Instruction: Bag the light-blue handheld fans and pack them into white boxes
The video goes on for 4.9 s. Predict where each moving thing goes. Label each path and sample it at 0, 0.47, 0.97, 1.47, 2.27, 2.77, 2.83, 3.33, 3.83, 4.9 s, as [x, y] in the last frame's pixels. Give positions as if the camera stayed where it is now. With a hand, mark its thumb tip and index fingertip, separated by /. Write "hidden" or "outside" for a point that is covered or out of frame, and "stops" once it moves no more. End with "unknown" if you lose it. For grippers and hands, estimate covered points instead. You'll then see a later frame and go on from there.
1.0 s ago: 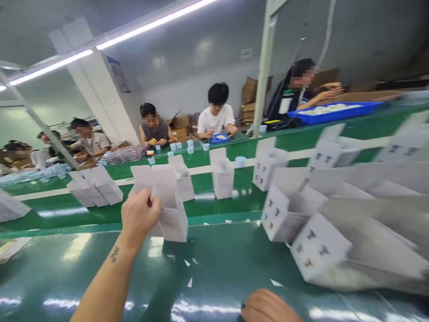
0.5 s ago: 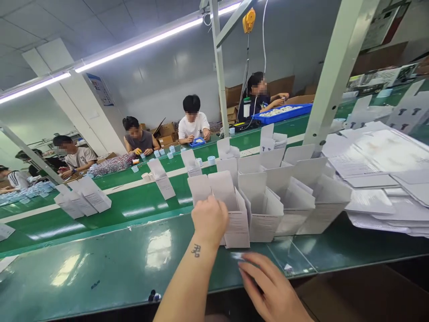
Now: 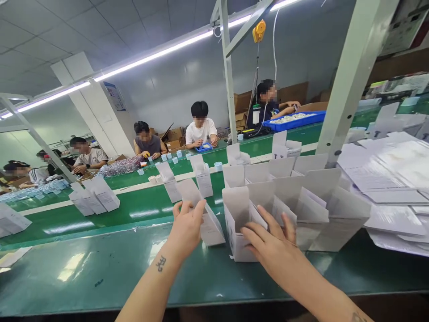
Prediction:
white product box: [204, 217] [219, 196] [200, 187] [200, 187] [200, 187] [200, 187] [200, 187] [200, 187] [200, 187] hidden
white product box: [241, 228] [217, 209] [217, 209] [217, 209] [217, 209] [217, 209] [217, 209] [217, 209] [217, 209] hidden
bubble wrap bag: hidden hidden hidden outside outside outside outside outside outside [106, 300]
left hand: [194, 217]/[204, 199] [221, 195]/[230, 177] [114, 273]/[118, 265] outside outside outside outside outside [65, 314]/[87, 302] outside

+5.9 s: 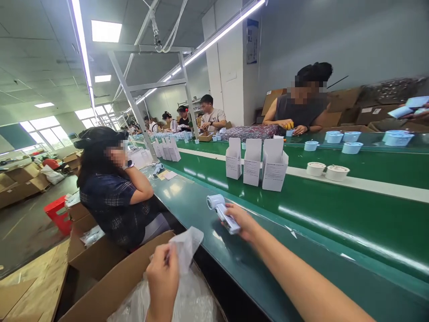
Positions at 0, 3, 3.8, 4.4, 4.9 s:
white product box: [273, 166] [273, 166] [273, 166] [310, 179] [398, 203]
bubble wrap bag: [186, 249] outside outside [347, 129] [411, 150]
light-blue handheld fan: [223, 213] hidden hidden [357, 126] outside
left hand: [177, 249]/[176, 251] [351, 279]/[351, 280] [397, 308]/[338, 246] [333, 121]/[311, 123] [345, 148]/[360, 144]
right hand: [219, 205]/[218, 204] [343, 295]/[377, 312] [374, 231]/[350, 233] [319, 165]/[317, 152] [413, 203]/[418, 173]

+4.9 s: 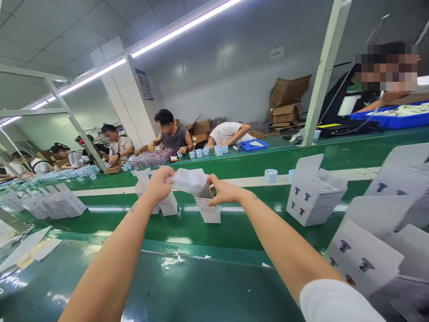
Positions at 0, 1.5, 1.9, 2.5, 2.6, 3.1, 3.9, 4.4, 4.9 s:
white product box: [209, 206] [275, 194] stops
bubble wrap bag: [189, 181] [279, 187] stops
left hand: [170, 183]/[174, 180] outside unknown
right hand: [210, 206]/[208, 185] [206, 210]/[201, 191] outside outside unknown

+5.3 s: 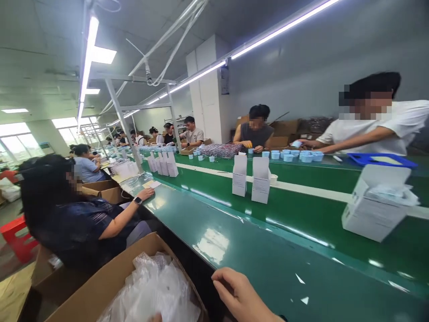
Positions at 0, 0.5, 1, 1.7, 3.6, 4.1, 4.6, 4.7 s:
white product box: [239, 175] [239, 175] [248, 175] [368, 276] outside stops
white product box: [261, 181] [264, 175] [264, 176] outside outside stops
left hand: [155, 278]/[156, 274] [162, 185]/[162, 189] unknown
right hand: [217, 279]/[214, 286] [247, 185]/[248, 175] [247, 182]/[251, 178] outside/[426, 310] unknown

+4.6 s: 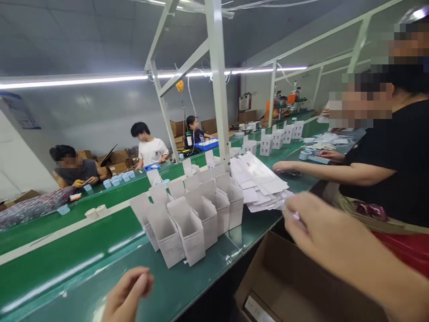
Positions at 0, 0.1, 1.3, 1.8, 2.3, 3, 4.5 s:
white foldable printed box: [292, 215] [234, 221] outside outside outside outside outside
right hand: [287, 212]/[287, 216] [265, 260]/[258, 265] outside unknown

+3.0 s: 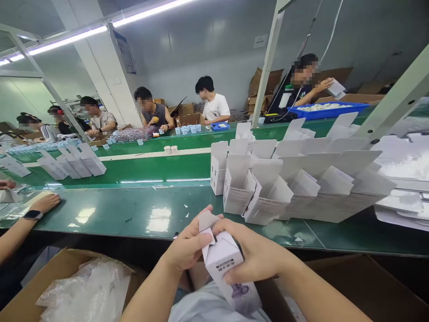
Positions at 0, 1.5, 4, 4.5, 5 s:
white foldable printed box: [227, 267] [239, 268] [222, 187] stops
flat white printed box: [406, 165] [406, 165] [411, 154] outside [291, 289]
left hand: [210, 230]/[212, 209] [238, 261]/[227, 232] unknown
right hand: [231, 279]/[215, 238] [248, 294]/[223, 235] [427, 152]/outside outside unknown

